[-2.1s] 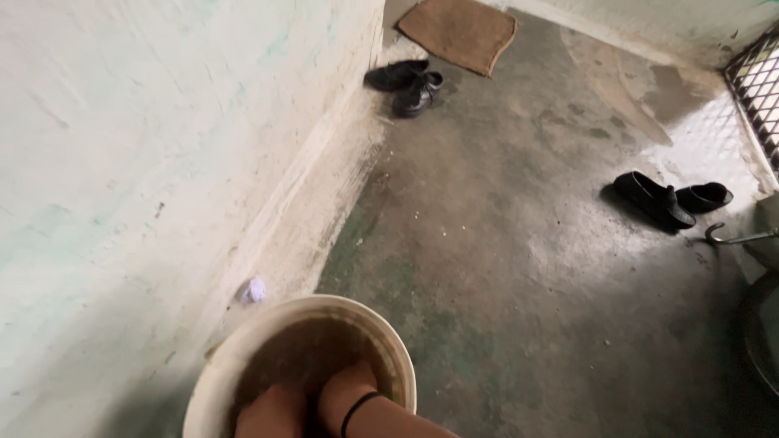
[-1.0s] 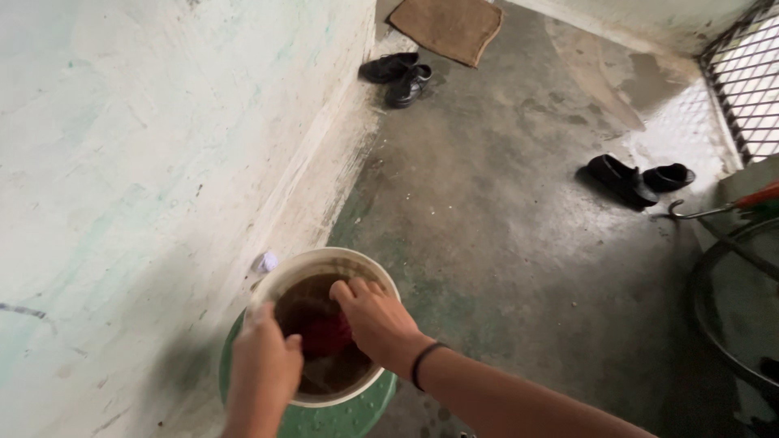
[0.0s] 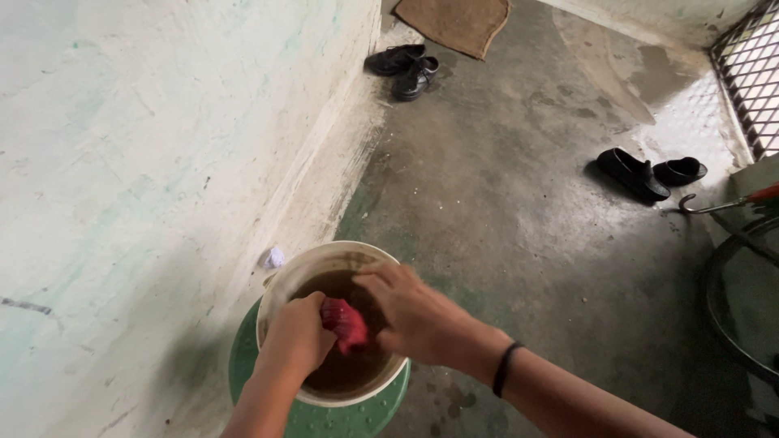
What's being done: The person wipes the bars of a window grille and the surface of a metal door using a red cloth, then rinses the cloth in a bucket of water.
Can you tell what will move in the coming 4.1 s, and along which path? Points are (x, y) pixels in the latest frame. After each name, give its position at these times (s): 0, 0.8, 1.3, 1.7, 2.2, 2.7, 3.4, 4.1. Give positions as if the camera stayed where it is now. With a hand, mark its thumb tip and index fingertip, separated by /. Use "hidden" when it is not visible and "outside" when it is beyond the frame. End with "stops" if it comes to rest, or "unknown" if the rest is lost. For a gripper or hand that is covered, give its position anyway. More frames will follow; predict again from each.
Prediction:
red cloth: (344, 325) (338, 339) (341, 344) (318, 361) (323, 372) hidden hidden (335, 309)
left hand: (325, 330)/(327, 303) (354, 372)/(320, 294) (365, 339)/(360, 312) (354, 351)/(352, 339) (366, 365)/(357, 363) (355, 350)/(316, 309) (347, 352)/(335, 297) (335, 330)/(307, 282)
right hand: (384, 338)/(362, 278) (351, 352)/(331, 299) (346, 329)/(337, 307) (354, 365)/(303, 323) (350, 345)/(336, 318) (350, 333)/(344, 316) (377, 360)/(366, 351) (347, 342)/(326, 287)

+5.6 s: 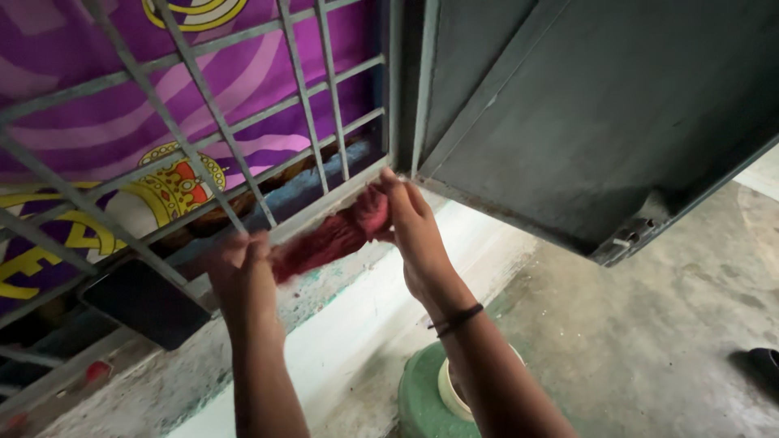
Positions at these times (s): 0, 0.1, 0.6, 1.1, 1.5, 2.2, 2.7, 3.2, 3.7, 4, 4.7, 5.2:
red cloth: (331, 237) (360, 234) (310, 202) (290, 194) (293, 177) (277, 169) (271, 189) (263, 195) (236, 166) (214, 108) (257, 112) (240, 119)
left hand: (260, 243)/(243, 232) (299, 238)/(285, 199) (271, 177)/(280, 172) (257, 167)/(240, 157) (241, 162)/(266, 147) (272, 202)/(242, 164) (233, 170)/(233, 149) (218, 177)/(215, 162) (190, 151)/(205, 134) (169, 134)/(165, 110) (167, 102)/(167, 110) (178, 85)/(168, 120)
right hand: (391, 183)/(373, 191) (379, 168)/(367, 182) (327, 192)/(328, 169) (300, 193)/(296, 156) (321, 150)/(321, 133) (273, 143)/(263, 119) (297, 183)/(300, 163) (270, 216)/(274, 199) (246, 169)/(243, 118) (233, 135)/(216, 77) (272, 127)/(259, 91) (242, 133)/(223, 105)

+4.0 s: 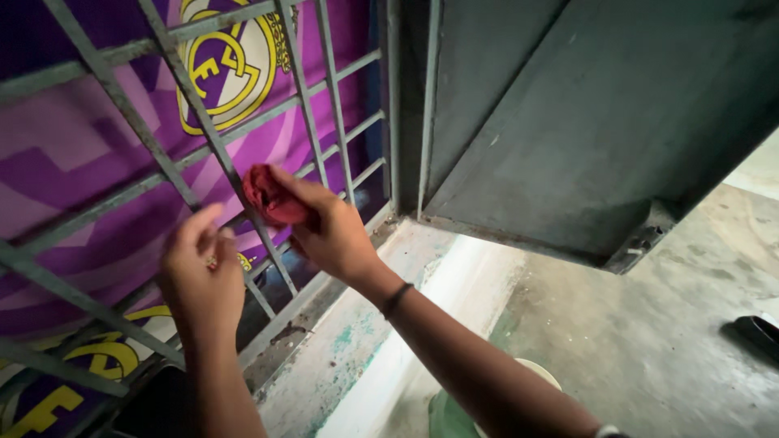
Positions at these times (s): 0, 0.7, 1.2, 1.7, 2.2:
red cloth: (273, 198) (290, 188) (273, 198) (312, 174) (284, 201)
left hand: (227, 231)/(219, 207) (209, 196)/(204, 202) (218, 176)/(211, 213) (221, 179)/(216, 213) (221, 172)/(234, 192)
right hand: (292, 221)/(275, 168) (306, 200)/(289, 167) (276, 211)/(254, 186) (314, 182)/(293, 160) (280, 198)/(273, 154)

